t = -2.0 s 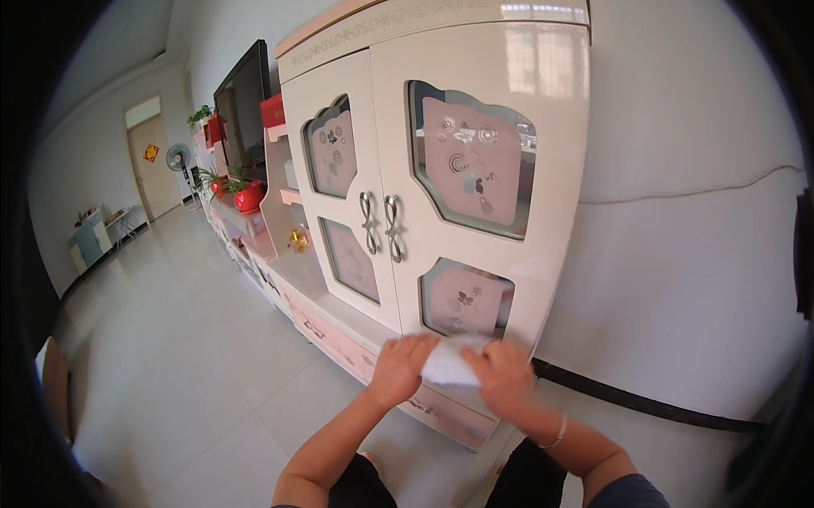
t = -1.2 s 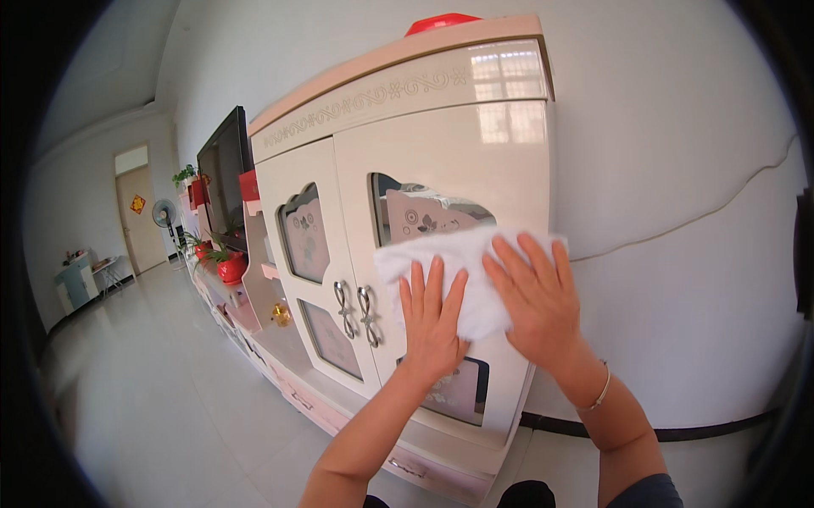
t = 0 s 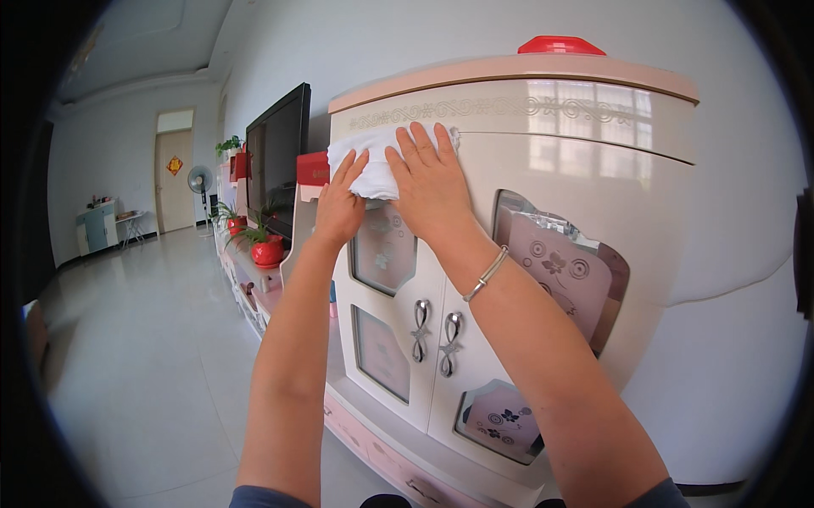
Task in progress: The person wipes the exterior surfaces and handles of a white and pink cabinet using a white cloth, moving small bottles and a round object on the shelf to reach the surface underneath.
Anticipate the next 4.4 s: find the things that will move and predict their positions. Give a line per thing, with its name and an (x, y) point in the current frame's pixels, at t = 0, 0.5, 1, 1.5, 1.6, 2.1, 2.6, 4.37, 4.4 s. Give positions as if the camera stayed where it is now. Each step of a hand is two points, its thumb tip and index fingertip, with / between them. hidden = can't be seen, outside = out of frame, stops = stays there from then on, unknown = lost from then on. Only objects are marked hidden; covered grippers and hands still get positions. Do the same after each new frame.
white cleaning cloth: (382, 161) (351, 221) (363, 337) (402, 407) (399, 402) (465, 393) (458, 408) (429, 390) (429, 390)
left hand: (356, 195)/(368, 154) (343, 244)/(339, 217) (367, 354)/(357, 331) (390, 428)/(392, 406) (388, 426)/(388, 400) (440, 424)/(440, 385) (443, 440)/(433, 404) (423, 377)/(428, 338) (423, 379)/(428, 338)
right hand: (398, 178)/(395, 147) (367, 238)/(357, 211) (376, 351)/(367, 327) (413, 428)/(407, 408) (408, 426)/(404, 405) (486, 414)/(477, 393) (477, 438)/(466, 419) (435, 443)/(443, 413) (434, 443)/(442, 414)

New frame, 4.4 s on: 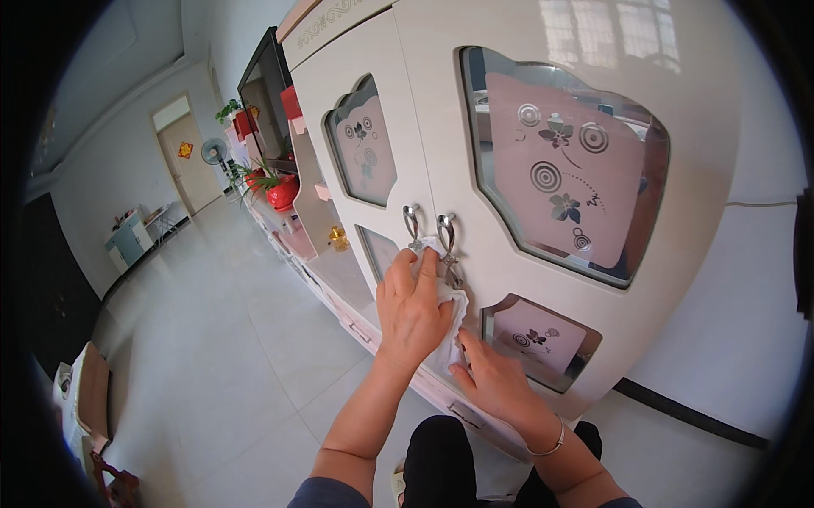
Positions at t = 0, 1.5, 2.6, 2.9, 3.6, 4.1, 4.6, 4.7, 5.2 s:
white cleaning cloth: (444, 309) (444, 347) (468, 338) (473, 339) (470, 337) (465, 328) (532, 364) (547, 376) (565, 402)
left hand: (438, 296)/(432, 249) (460, 310)/(442, 263) (445, 281)/(431, 248) (455, 292)/(436, 252) (463, 295)/(435, 246) (458, 311)/(434, 266) (501, 358)/(521, 311) (507, 369)/(534, 323) (543, 388)/(561, 363)
right hand: (456, 369)/(464, 334) (433, 266)/(438, 220) (457, 256)/(443, 220) (459, 265)/(444, 230) (469, 265)/(446, 215) (465, 276)/(449, 247) (551, 328)/(552, 315) (570, 343)/(567, 325) (590, 389)/(588, 376)

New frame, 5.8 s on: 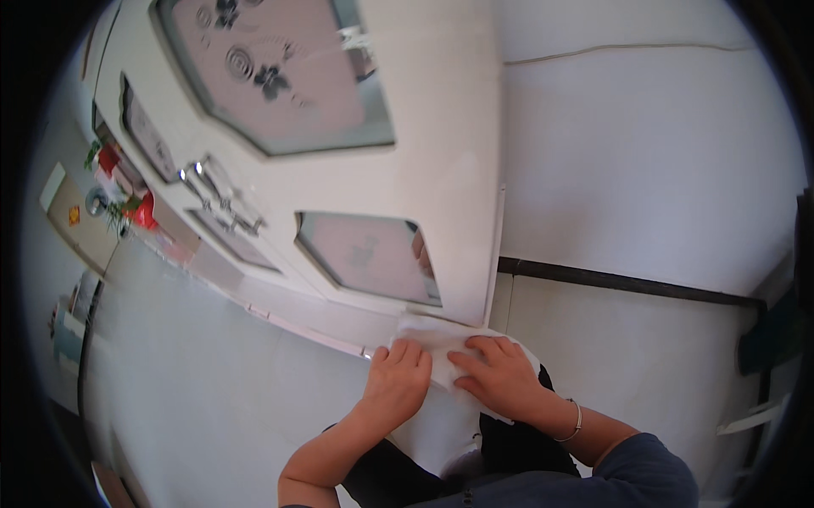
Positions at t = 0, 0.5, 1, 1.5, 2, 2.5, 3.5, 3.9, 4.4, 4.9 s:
white cleaning cloth: (448, 352) (378, 332) (309, 302) (385, 326) (397, 328) (396, 330) (457, 338) (483, 335) (469, 331) (471, 331)
left hand: (416, 372)/(421, 359) (341, 339)/(348, 308) (290, 317)/(287, 294) (365, 346)/(357, 316) (381, 350)/(365, 320) (382, 351)/(365, 322) (455, 380)/(449, 346) (452, 379)/(449, 345) (452, 372)/(446, 350) (452, 378)/(445, 351)
right hand: (463, 384)/(457, 359) (387, 375)/(363, 343) (323, 337)/(300, 315) (412, 363)/(382, 344) (428, 366)/(404, 352) (424, 363)/(414, 359) (488, 341)/(487, 344) (501, 291)/(500, 289) (526, 289)/(525, 291) (532, 291)/(528, 288)

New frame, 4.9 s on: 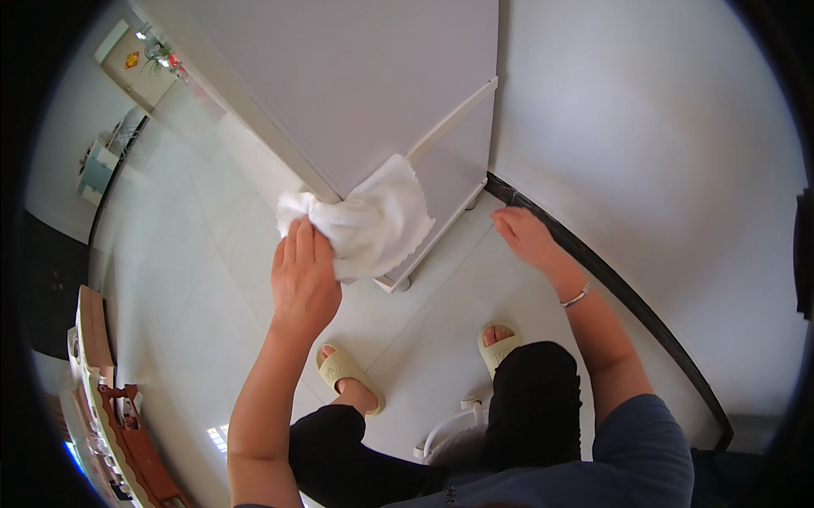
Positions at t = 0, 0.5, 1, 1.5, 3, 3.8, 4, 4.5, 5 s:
white cleaning cloth: (365, 224) (366, 244) (356, 250) (355, 257) (349, 234) (344, 292) (369, 363) (402, 439) (345, 474)
left hand: (319, 264)/(319, 229) (324, 272)/(307, 239) (323, 275)/(300, 238) (332, 282)/(300, 240) (298, 271)/(294, 231) (283, 296)/(301, 261) (318, 345)/(324, 325) (353, 433)/(356, 425) (333, 487)/(334, 482)
right hand: (494, 225)/(495, 220) (458, 244)/(463, 221) (486, 292)/(492, 270) (429, 243)/(430, 230) (507, 303)/(504, 301) (548, 319)/(543, 317) (556, 308)/(554, 308) (532, 262)/(528, 259) (387, 216)/(392, 216)

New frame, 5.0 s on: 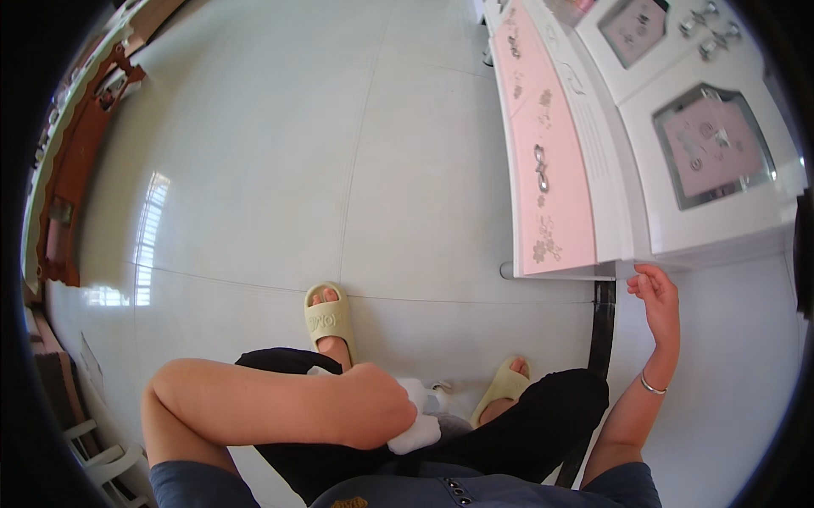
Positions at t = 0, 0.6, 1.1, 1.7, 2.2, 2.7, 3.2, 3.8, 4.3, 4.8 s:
white cleaning cloth: (410, 417) (352, 372) (385, 398) (417, 361) (436, 362) (482, 355) (504, 398) (664, 252) (640, 248) (627, 270)
left hand: (373, 422)/(375, 415) (353, 398)/(365, 393) (388, 375)/(393, 373) (395, 336)/(401, 332) (424, 346)/(424, 332) (465, 358)/(461, 340) (526, 414)/(522, 390) (631, 243)/(650, 243) (598, 232)/(628, 234) (620, 372)/(651, 335)
right hand: (642, 274)/(635, 272) (548, 308)/(546, 308) (552, 344)/(554, 333) (583, 330)/(583, 286) (532, 381)/(540, 377) (520, 390)/(524, 372) (524, 402)/(528, 365) (657, 284)/(668, 277) (625, 287)/(645, 272) (587, 338)/(577, 327)

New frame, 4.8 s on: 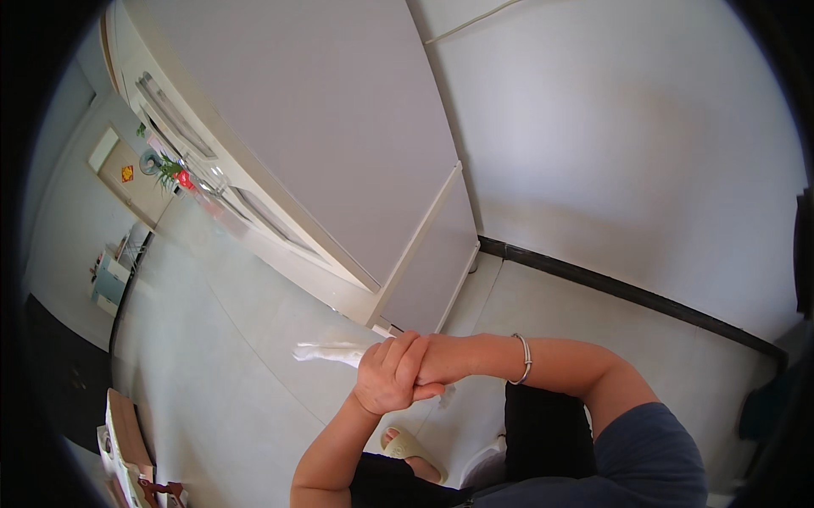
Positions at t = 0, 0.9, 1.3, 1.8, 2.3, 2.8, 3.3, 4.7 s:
white cleaning cloth: (350, 357) (398, 346) (380, 270) (381, 271) (382, 271) (404, 279) (394, 268) (349, 244)
left hand: (443, 376)/(423, 335) (366, 365)/(359, 352) (352, 323)/(354, 308) (374, 311)/(355, 300) (369, 307)/(354, 299) (387, 303)/(370, 295) (385, 297)/(365, 286) (346, 258)/(330, 257)
right hand: (409, 388)/(408, 383) (437, 323)/(439, 317) (398, 286)/(396, 270) (388, 293)/(398, 274) (388, 293)/(401, 275) (413, 295)/(411, 281) (405, 284)/(411, 282) (359, 255)/(367, 246)

